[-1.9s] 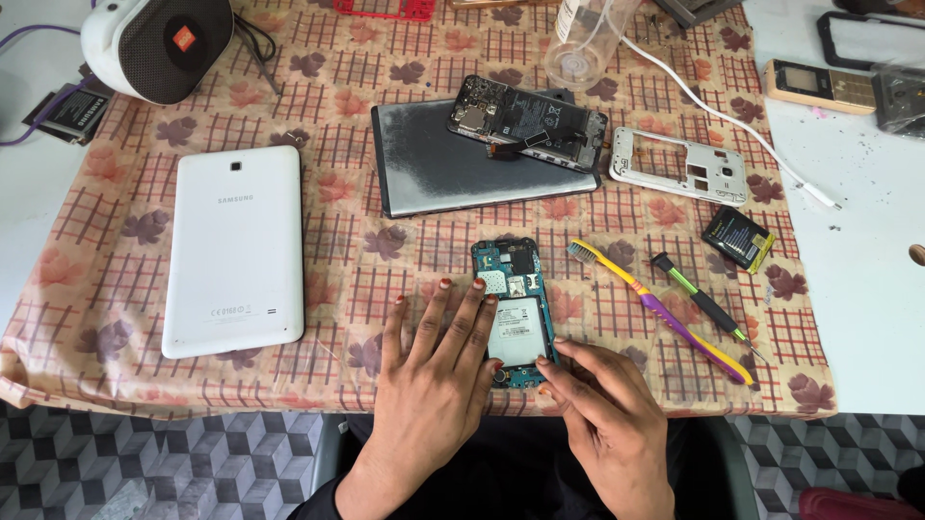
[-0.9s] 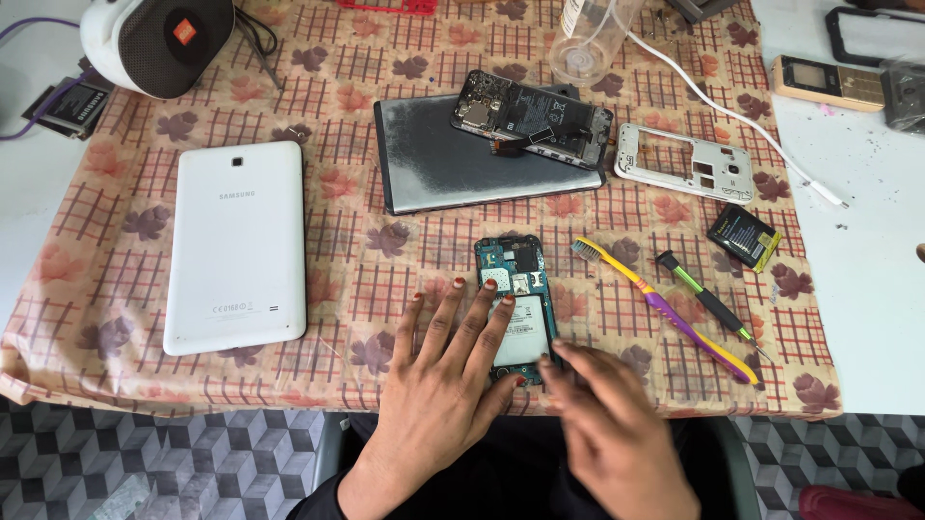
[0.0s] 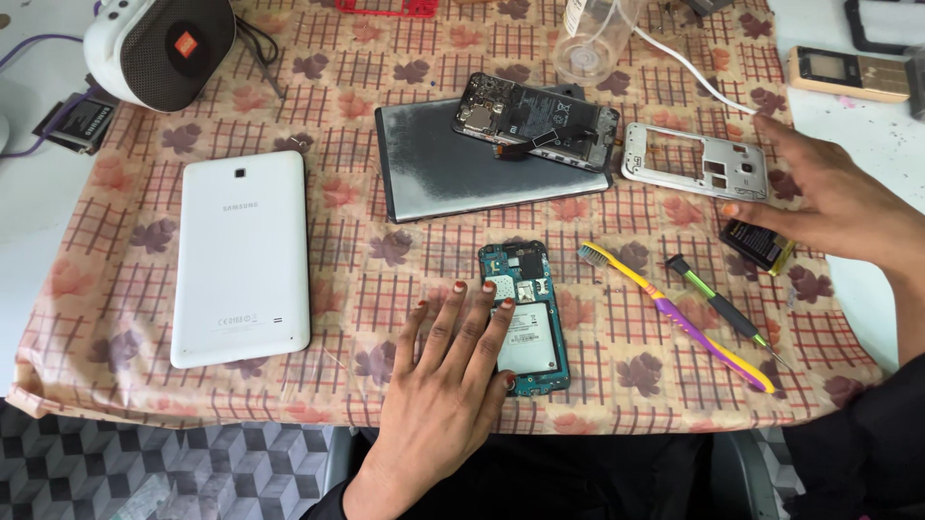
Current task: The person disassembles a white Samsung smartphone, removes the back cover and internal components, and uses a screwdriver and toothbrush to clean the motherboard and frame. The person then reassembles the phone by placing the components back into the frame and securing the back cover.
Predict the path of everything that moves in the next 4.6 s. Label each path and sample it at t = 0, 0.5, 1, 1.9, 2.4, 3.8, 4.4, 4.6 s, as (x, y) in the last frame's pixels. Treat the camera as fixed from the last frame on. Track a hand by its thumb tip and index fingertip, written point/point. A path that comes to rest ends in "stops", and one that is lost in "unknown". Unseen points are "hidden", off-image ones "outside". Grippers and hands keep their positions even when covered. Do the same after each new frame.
white phone midframe: (694, 163) (698, 164) (695, 161) (695, 161) (695, 161) (695, 161) (750, 158) (675, 290)
black and yellow phone battery: (757, 243) (775, 239) (810, 232) (532, 341) (534, 344) (769, 247) stops
left hand: (506, 371)/(501, 298) (517, 383)/(490, 296) (527, 390)/(491, 294) (535, 393)/(489, 291) (538, 394)/(501, 300) (541, 392)/(484, 288) (541, 428)/(474, 292) (527, 417)/(461, 292)
right hand: (724, 219)/(767, 113) (756, 272)/(807, 162) (790, 253)/(813, 189) (541, 313)/(525, 295) (540, 339)/(525, 306) (753, 223)/(751, 196) (763, 226)/(840, 80) (702, 304)/(682, 288)

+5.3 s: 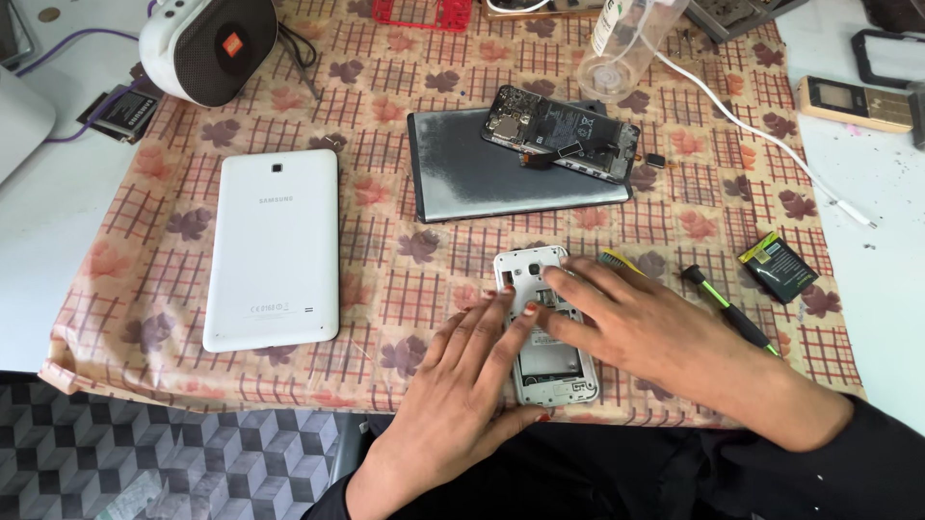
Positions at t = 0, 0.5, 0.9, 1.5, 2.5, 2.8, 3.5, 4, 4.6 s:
opened smartphone with teal circuit board: (546, 331) (546, 330) (549, 322) (565, 365) (605, 404) (587, 370) (586, 338) (582, 338) (568, 371)
white phone midframe: (546, 325) (546, 326) (549, 318) (564, 362) (605, 397) (587, 364) (586, 336) (580, 337) (568, 371)
left hand: (543, 416)/(525, 309) (546, 421)/(537, 327) (544, 402)/(538, 332) (549, 449)/(553, 378) (518, 393)/(505, 384) (528, 391)/(519, 391) (528, 397)/(532, 380) (539, 397)/(535, 386) (507, 395)/(515, 392)
right hand: (608, 337)/(540, 305) (614, 360)/(574, 305) (598, 355)/(564, 306) (614, 422)/(606, 398) (657, 409)/(648, 387) (652, 380)/(681, 348) (562, 383)/(558, 371) (546, 398)/(555, 385) (569, 408)/(586, 390)

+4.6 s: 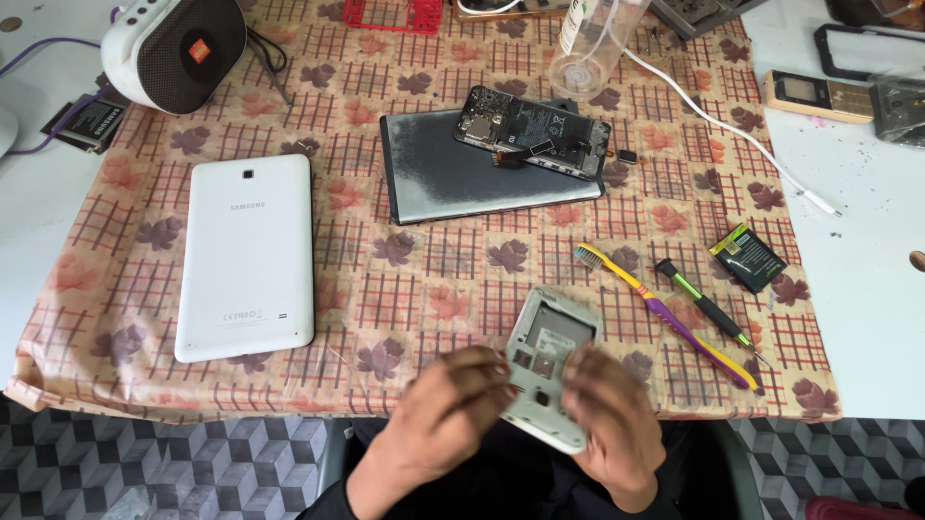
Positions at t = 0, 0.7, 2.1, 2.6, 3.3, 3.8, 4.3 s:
opened smartphone with teal circuit board: (551, 368) (513, 349) (509, 334) (508, 327) (509, 328) (511, 330) (534, 340)
white phone midframe: (551, 368) (513, 348) (509, 333) (508, 326) (509, 326) (511, 328) (534, 339)
green and black screwdriver: (707, 306) (707, 306) (697, 306) (766, 331) (689, 300) (679, 297) (651, 306)
left hand: (491, 395)/(499, 391) (496, 383)/(512, 354) (533, 403)/(525, 363) (549, 406)/(555, 361) (549, 411)/(553, 373) (500, 377)/(471, 306) (511, 378)/(510, 333)
right hand: (553, 405)/(569, 386) (589, 364)/(588, 364) (709, 308)/(700, 276) (755, 335)/(871, 345) (659, 309)/(743, 296) (651, 309)/(732, 295) (628, 310)/(718, 302)

